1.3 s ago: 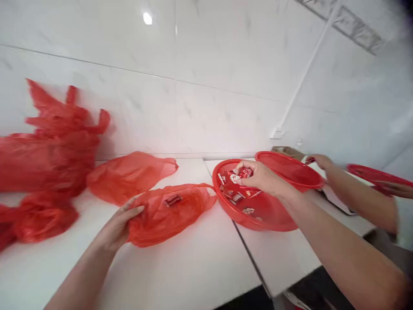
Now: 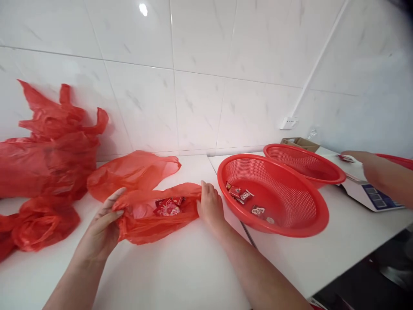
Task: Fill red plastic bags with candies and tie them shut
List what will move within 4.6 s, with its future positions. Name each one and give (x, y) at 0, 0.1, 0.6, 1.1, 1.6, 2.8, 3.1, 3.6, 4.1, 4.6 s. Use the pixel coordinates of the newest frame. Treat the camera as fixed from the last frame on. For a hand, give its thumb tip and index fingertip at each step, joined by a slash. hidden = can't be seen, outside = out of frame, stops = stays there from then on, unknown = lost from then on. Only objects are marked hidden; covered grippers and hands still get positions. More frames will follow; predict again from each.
red plastic bag: (158, 215) (160, 214) (146, 228) (122, 253) (142, 248) (154, 244) (160, 240) (158, 240) (157, 215) (144, 246)
handful of red wrapped candies: (168, 207) (169, 208) (160, 217) (156, 234) hidden (170, 233) (172, 231) (171, 231) hidden hidden
left hand: (126, 212)/(123, 189) (123, 209)/(117, 191) (104, 205)/(104, 207) (126, 207)/(124, 201) (137, 213)/(152, 209) (151, 214)/(156, 215) (150, 216)/(152, 219) (154, 214)/(155, 218) (117, 207)/(120, 209) (163, 226)/(153, 196)
right hand: (203, 199)/(201, 184) (206, 203)/(202, 198) (191, 192)/(194, 196) (174, 174)/(163, 186) (139, 214)/(140, 205) (164, 197)/(160, 218) (166, 213)/(163, 209) (172, 200)/(170, 201) (198, 192)/(197, 187) (165, 211)/(168, 224)

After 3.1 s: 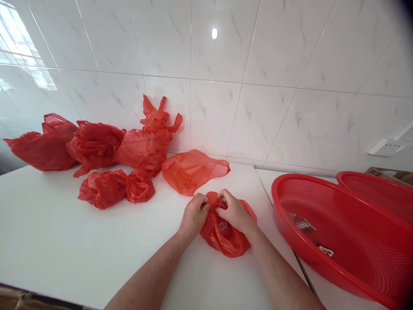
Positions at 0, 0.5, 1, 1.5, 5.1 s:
red plastic bag: (226, 229) (226, 228) (220, 206) (213, 227) (120, 224)
red plastic bag: (192, 171) (192, 171) (192, 171) (192, 171) (216, 185)
handful of red wrapped candies: (303, 225) (303, 225) (303, 225) (303, 225) (301, 213)
left hand: (206, 206)/(208, 209) (210, 205)/(210, 209) (185, 189)/(186, 192) (215, 219)/(211, 189) (203, 200)/(199, 177)
right hand: (220, 208)/(219, 204) (229, 199)/(226, 199) (248, 199)/(247, 194) (220, 206)/(219, 219) (317, 225)/(312, 219)

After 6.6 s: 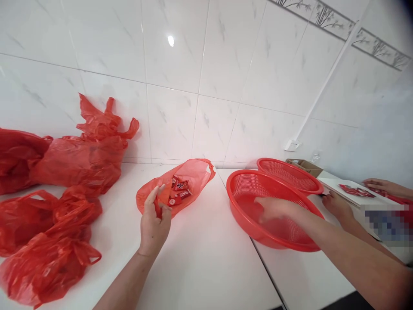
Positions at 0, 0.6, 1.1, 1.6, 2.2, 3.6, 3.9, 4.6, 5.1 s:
red plastic bag: (176, 189) (177, 188) (176, 188) (175, 187) (173, 186) (188, 223) (186, 232) (192, 224) (190, 242)
left hand: (166, 207)/(159, 187) (168, 207)/(162, 187) (166, 208)/(161, 187) (159, 207)/(151, 187) (159, 206)/(151, 187) (161, 198)/(128, 189) unknown

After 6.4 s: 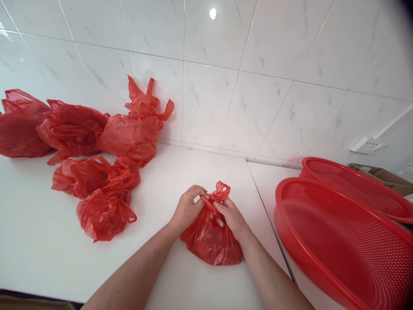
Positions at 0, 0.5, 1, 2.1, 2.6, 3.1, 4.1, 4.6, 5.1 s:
red plastic bag: (212, 235) (214, 232) (215, 232) (216, 210) (215, 209) (137, 178) stops
left hand: (204, 199)/(208, 202) (210, 199)/(205, 202) (212, 203)/(204, 202) (193, 190)/(188, 202) (203, 209)/(210, 198) (168, 179)/(164, 166) (185, 193)/(184, 185) (185, 191)/(180, 181) (174, 153)/(166, 140)
right hand: (214, 202)/(210, 199) (216, 207)/(217, 207) (216, 206)/(214, 204) (236, 197)/(234, 195) (224, 200)/(224, 194) (224, 201)/(222, 197) (227, 202)/(224, 198) (226, 203)/(223, 199) (219, 196)/(220, 189)

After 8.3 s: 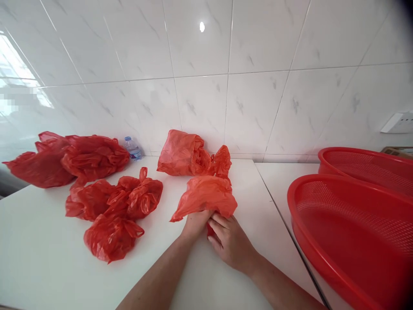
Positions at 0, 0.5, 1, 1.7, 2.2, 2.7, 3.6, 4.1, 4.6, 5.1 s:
red plastic bag: (205, 198) (229, 194) (219, 194) (243, 219) (230, 215) (220, 211) (230, 214) (233, 213) (231, 212) (228, 219)
left hand: (213, 205)/(210, 203) (198, 196)/(200, 195) (190, 192)/(189, 199) (206, 206)/(205, 218) (214, 215)/(216, 206) (211, 211)/(212, 195) (207, 221)/(210, 202) (211, 215)/(217, 204) (216, 224)/(222, 214) (214, 211)/(217, 212)
right hand: (213, 235)/(204, 219) (240, 203)/(254, 187) (234, 210)/(239, 195) (230, 209)/(224, 209) unknown

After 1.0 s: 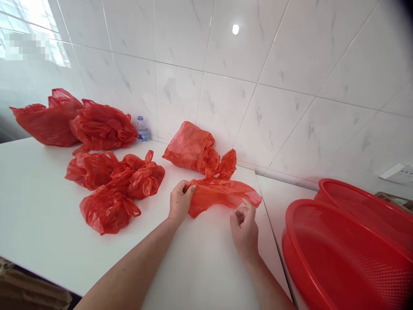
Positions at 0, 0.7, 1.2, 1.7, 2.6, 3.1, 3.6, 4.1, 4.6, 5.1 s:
red plastic bag: (223, 195) (242, 224) (230, 217) (219, 211) (227, 216) (231, 216) (229, 214) (226, 221) (221, 219) (226, 215)
left hand: (195, 186)/(192, 192) (211, 203)/(207, 214) (217, 213)/(222, 205) (211, 208)/(216, 194) (204, 217)/(210, 200) (210, 212)/(218, 203) (212, 222)/(219, 214) (214, 210)/(217, 212) (207, 231)/(213, 223) (208, 197)/(208, 186)
right hand: (233, 213)/(241, 200) (230, 212)/(223, 210) unknown

